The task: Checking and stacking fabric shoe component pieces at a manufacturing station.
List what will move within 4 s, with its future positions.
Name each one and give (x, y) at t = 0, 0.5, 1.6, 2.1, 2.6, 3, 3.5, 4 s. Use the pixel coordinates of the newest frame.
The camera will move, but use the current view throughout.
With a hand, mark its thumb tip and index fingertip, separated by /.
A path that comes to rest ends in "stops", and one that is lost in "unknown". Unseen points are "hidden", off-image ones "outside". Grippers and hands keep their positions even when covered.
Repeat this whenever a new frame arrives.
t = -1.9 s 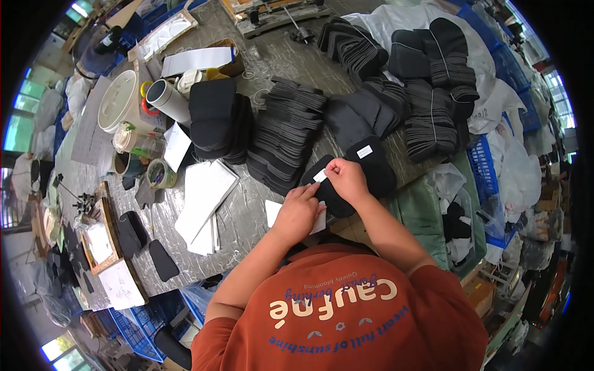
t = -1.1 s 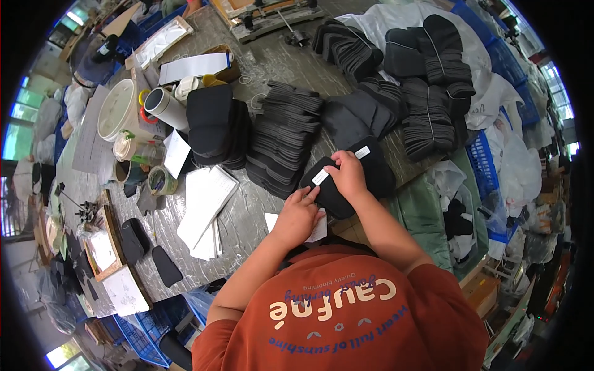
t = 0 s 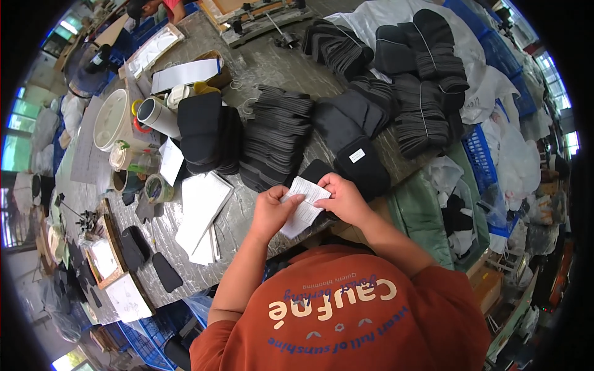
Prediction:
white label backing sheet: (303, 206) (299, 227) (291, 226) (310, 231) (314, 221) (301, 223) (300, 234) (292, 231)
black fabric piece: (317, 173) (317, 173) (317, 173) (319, 193) (362, 169) stops
small white label: hidden (316, 182) (314, 179) (314, 179) (358, 155) stops
left hand: (299, 200)/(296, 198) (294, 211)/(289, 211) (313, 213)/(309, 209) (314, 220)/(309, 217) (312, 210)/(306, 212) (296, 208)/(290, 211) (311, 223)/(305, 216) (311, 221)/(308, 215)
right hand: (313, 204)/(315, 192) (323, 182)/(324, 180) (317, 173)/(324, 160) (319, 170)/(327, 163) (369, 142)/(375, 133) (320, 194)/(324, 192) (313, 183)/(316, 181) (314, 180)/(319, 172)

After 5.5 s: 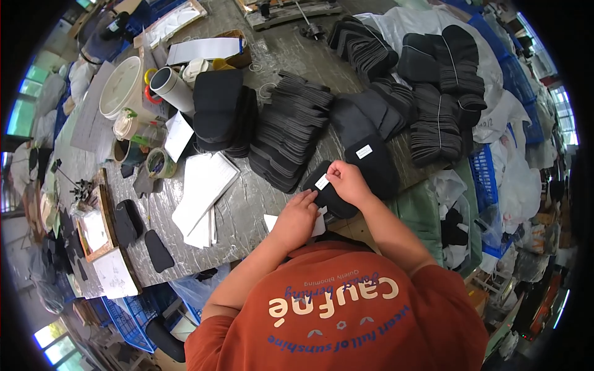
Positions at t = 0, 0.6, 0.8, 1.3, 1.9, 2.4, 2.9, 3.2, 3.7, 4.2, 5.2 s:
white label backing sheet: (297, 225) (294, 223) (293, 224) (310, 225) (306, 226) (296, 228) (298, 225) (299, 224) (306, 231) (307, 215) (309, 226)
black fabric piece: (331, 192) (331, 192) (331, 192) (361, 176) (373, 165) (373, 165) (373, 165) (373, 165) (373, 165) hidden hidden
black fabric piece: hidden hidden hidden (328, 191) (328, 191) (328, 191) (328, 191) (328, 191) (333, 192) (375, 167) (375, 167)
small white label: (322, 182) (322, 182) (322, 181) (355, 160) (367, 149) (367, 149) (367, 149) (367, 149) (367, 149) hidden hidden
small white label: hidden hidden hidden hidden (315, 193) (323, 181) (322, 181) (322, 180) (320, 180) (371, 150) (371, 150)
left hand: (316, 215)/(312, 208) (318, 214)/(314, 208) (316, 214)/(315, 207) (311, 213)/(310, 210) (302, 195)/(295, 209) (319, 218)/(313, 213) (323, 215)/(317, 209) (322, 215)/(317, 209) (309, 217)/(304, 214) (299, 190)/(294, 202) (307, 217)/(301, 215)
right hand: (325, 177)/(328, 176) (325, 176)/(329, 173) (325, 175)/(331, 169) (365, 149)/(371, 146) (321, 192)/(325, 190) (326, 176)/(328, 176) (325, 175)/(328, 175) (324, 175)/(329, 167) (326, 171)/(335, 170) (315, 215)/(323, 185) (327, 181)/(329, 179)

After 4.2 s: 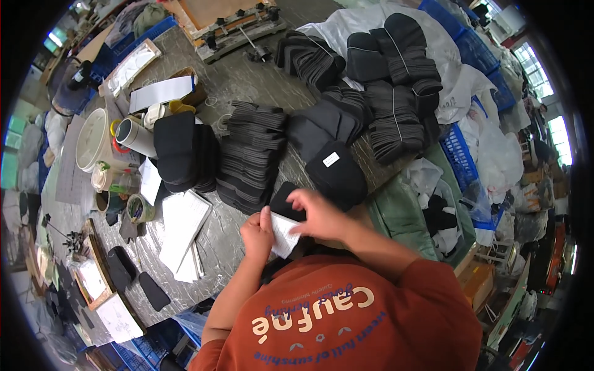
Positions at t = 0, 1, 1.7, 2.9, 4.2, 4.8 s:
white label backing sheet: (283, 234) (287, 243) (286, 243) (287, 247) (294, 252) (279, 247)
black fabric piece: (287, 199) (287, 199) (287, 199) (287, 209) (335, 170) (320, 178)
small white label: hidden (292, 202) (288, 201) (288, 193) (334, 152) (333, 154)
left hand: (270, 211)/(269, 224) (284, 235)/(277, 234) (291, 234)/(287, 227) (287, 241)/(282, 237) (290, 245)/(288, 244) (264, 229)/(262, 234)
right hand: (289, 232)/(291, 202) (296, 197)/(298, 195) (291, 195)/(294, 193) (296, 184)/(303, 180) (344, 189)/(338, 177) (289, 214)/(290, 212)

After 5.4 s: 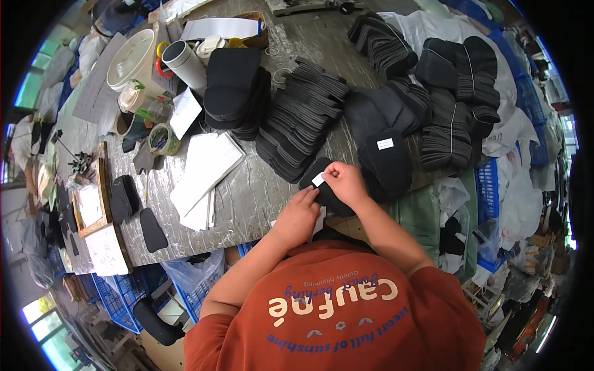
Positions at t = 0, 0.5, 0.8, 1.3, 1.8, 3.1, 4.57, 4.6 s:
black fabric piece: (327, 189) (327, 189) (327, 189) (358, 173) (386, 164) (386, 164) hidden hidden
small white label: (318, 179) (318, 179) (319, 179) (352, 159) (380, 145) (380, 145) hidden hidden
small white label: hidden hidden hidden hidden (318, 195) (321, 182) (379, 145) (379, 145)
left hand: (315, 215)/(312, 207) (316, 213)/(313, 208) (314, 214)/(312, 207) (313, 215)/(311, 211) (304, 197)/(301, 201) (317, 216)/(315, 209) (308, 212)/(303, 209) (312, 218)/(310, 210)
right hand: (322, 175)/(325, 176) (322, 176)/(329, 169) (324, 172)/(333, 161) (363, 150)/(369, 150) (324, 195)/(328, 193) (324, 177)/(332, 169) (327, 175)/(328, 175) (326, 175)/(328, 174)

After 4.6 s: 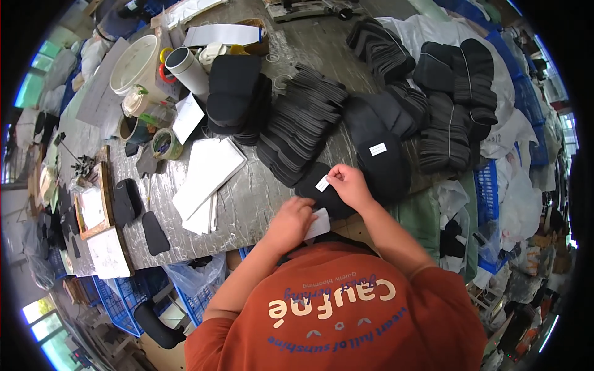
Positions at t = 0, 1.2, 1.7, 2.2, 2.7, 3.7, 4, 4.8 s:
white label backing sheet: (316, 224) (305, 225) (314, 225) (312, 210) (303, 215) (307, 235) stops
black fabric piece: (324, 191) (324, 191) (350, 181) (391, 165) stops
black fabric piece: hidden hidden (328, 180) (328, 180) (328, 180) (328, 180) (328, 180) (353, 176)
small white label: (323, 184) (319, 184) (346, 171) (388, 151) stops
small white label: hidden hidden hidden hidden hidden (317, 185) (317, 183) (349, 168)
left hand: (313, 222)/(310, 213) (312, 218)/(309, 211) (307, 216)/(306, 213) (305, 195)/(303, 195) (300, 199)/(292, 203) (312, 218)/(309, 212) (312, 217)/(310, 212) (307, 214)/(305, 209)
right hand: (326, 179)/(328, 178) (323, 175)/(330, 166) (354, 162)/(363, 161) (316, 211)/(319, 194) (318, 206)/(321, 193) (319, 180)/(322, 180) (318, 179)/(322, 176) (358, 160)/(366, 158)

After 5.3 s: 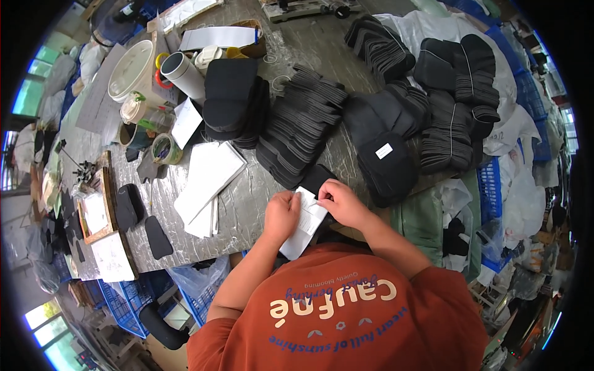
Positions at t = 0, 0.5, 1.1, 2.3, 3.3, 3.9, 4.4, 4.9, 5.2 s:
white label backing sheet: (303, 223) (289, 236) (290, 234) (305, 234) (292, 237) stops
black fabric piece: (318, 180) (318, 180) (318, 180) (379, 177) (394, 171) stops
small white label: hidden (318, 189) (315, 188) (371, 164) (391, 162) stops
left hand: (298, 198)/(295, 204) (317, 223)/(310, 217) (316, 222)/(310, 215) (312, 223)/(308, 219) (314, 222)/(310, 216) (315, 221)/(311, 216) (315, 219)/(311, 213) (313, 219)/(311, 212) (310, 225)/(308, 220)
right hand: (317, 201)/(321, 199) (320, 185)/(322, 183) (317, 184)/(320, 182) (380, 155)/(388, 152) (327, 180)/(329, 180) (322, 183)/(325, 183) (323, 184)/(326, 181) (323, 180)/(331, 171) (327, 176)/(332, 173)

